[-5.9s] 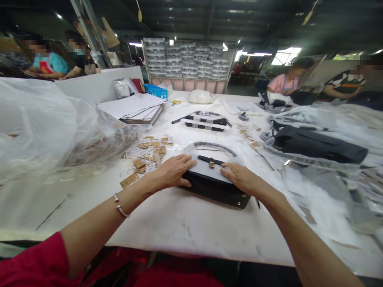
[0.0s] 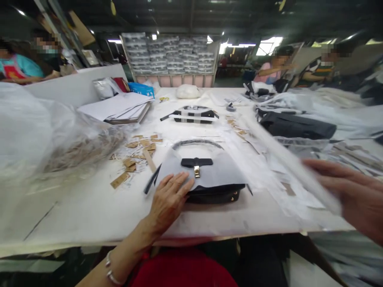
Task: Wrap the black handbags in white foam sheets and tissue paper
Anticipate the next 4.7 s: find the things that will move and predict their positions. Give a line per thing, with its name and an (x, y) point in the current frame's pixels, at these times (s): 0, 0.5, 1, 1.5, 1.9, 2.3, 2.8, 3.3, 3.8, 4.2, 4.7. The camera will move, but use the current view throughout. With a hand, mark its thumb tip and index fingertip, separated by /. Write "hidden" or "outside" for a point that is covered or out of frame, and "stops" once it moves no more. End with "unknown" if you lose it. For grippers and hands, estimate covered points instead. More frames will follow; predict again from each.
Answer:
white rectangular foam pad: hidden (202, 172) (202, 174) (199, 175) (199, 185) (200, 184) (200, 184) (201, 182) (201, 185) (200, 181) (201, 184)
left hand: (186, 191)/(195, 182) (184, 192)/(192, 178) (197, 197)/(193, 180) (200, 196)/(196, 173) (191, 192)/(198, 177) (191, 190)/(202, 179) (201, 205)/(202, 180) (195, 190)/(203, 179) (192, 192)/(203, 181) (194, 190)/(203, 178) (196, 194)/(204, 181)

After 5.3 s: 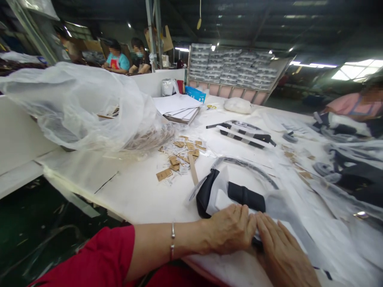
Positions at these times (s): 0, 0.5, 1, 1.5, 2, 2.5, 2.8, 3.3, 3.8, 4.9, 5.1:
white rectangular foam pad: (250, 217) (243, 212) (247, 210) (246, 210) (252, 211) stops
left hand: (251, 230)/(254, 218) (241, 223)/(252, 211) (239, 214)/(255, 213) (242, 215)/(254, 210) (245, 218)/(255, 212) stops
right hand: (266, 242)/(254, 221) (268, 238)/(255, 220) (259, 227)/(254, 221) (261, 229)/(258, 220) (346, 223)/(341, 220) (336, 225)/(329, 222) (322, 218)/(320, 215) (320, 214)/(323, 214) (321, 216)/(323, 215) (327, 221)/(325, 220) (332, 224)/(326, 218)

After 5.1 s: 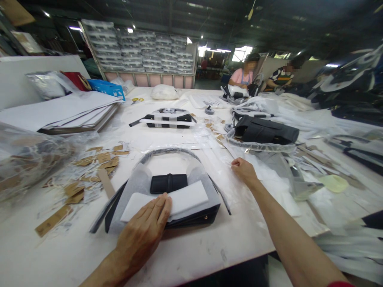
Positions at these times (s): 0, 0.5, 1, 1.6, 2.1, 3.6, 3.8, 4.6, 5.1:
black handbag with tissue-covered front: (165, 199) (165, 199) (165, 199) (165, 199) (165, 199) (151, 166) (142, 161) (182, 200) (187, 203)
white rectangular foam pad: (166, 203) (166, 203) (166, 202) (166, 203) (166, 202) hidden hidden (185, 203) (188, 204)
long translucent tissue strip: hidden hidden (233, 175) (232, 177) (232, 175) (222, 192) (198, 214) (190, 244) (200, 241)
left hand: (157, 216)/(171, 201) (156, 217)/(170, 201) (156, 217)/(170, 201) (157, 216)/(170, 201) (155, 216)/(170, 201) (134, 192)/(128, 177) (130, 188)/(121, 177) (176, 217)/(186, 203) (185, 215)/(191, 201)
right hand: (235, 168)/(232, 165) (234, 168)/(232, 165) (234, 169)/(232, 165) (228, 171)/(229, 167) (230, 169)/(231, 167) (224, 197)/(221, 199) (209, 211)/(208, 214) outside (184, 168)/(191, 158)

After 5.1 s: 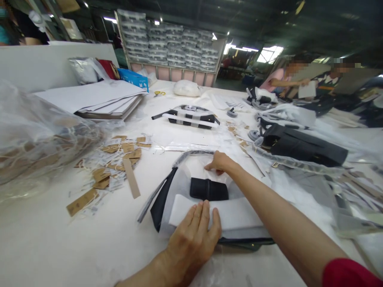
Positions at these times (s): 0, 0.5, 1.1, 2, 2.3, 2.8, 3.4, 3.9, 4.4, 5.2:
white rectangular foam pad: (214, 214) (215, 214) (210, 221) (217, 219) (218, 217) (220, 224) (219, 220) (220, 224) (216, 218) (215, 219)
long translucent tissue strip: (217, 254) (218, 259) (216, 232) (218, 252) (217, 253) (220, 232) (220, 222) (221, 229) (223, 223) (220, 211)
left hand: (211, 227)/(217, 212) (210, 227)/(216, 212) (203, 234)/(212, 221) (203, 242)/(214, 225) (207, 237)/(217, 224) (202, 250)/(219, 240) (217, 255)/(219, 245) (217, 239)/(216, 245) (207, 240)/(216, 241) (215, 245)/(225, 239)
right hand: (205, 171)/(211, 161) (210, 166)/(208, 152) (223, 218)/(208, 203) outside outside outside (222, 247)/(222, 262) outside (222, 215)/(221, 221) (218, 204)/(221, 213)

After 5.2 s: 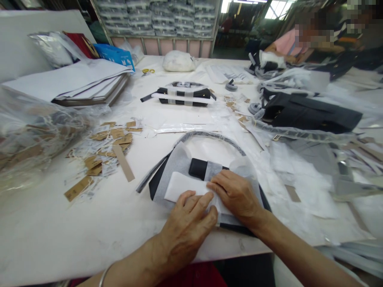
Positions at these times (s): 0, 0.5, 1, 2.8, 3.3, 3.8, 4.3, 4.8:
left hand: (207, 218)/(217, 212) (209, 224)/(217, 217) (211, 217)/(219, 205) (211, 224)/(219, 202) (215, 224)/(220, 202) (215, 223)/(219, 200) (213, 222)/(218, 200) (212, 220)/(219, 200)
right hand: (211, 181)/(215, 188) (225, 176)/(226, 180) outside (313, 199)/(320, 206) (217, 187)/(217, 190) (213, 182)/(213, 186) (208, 183)/(211, 185) (209, 189)/(211, 181)

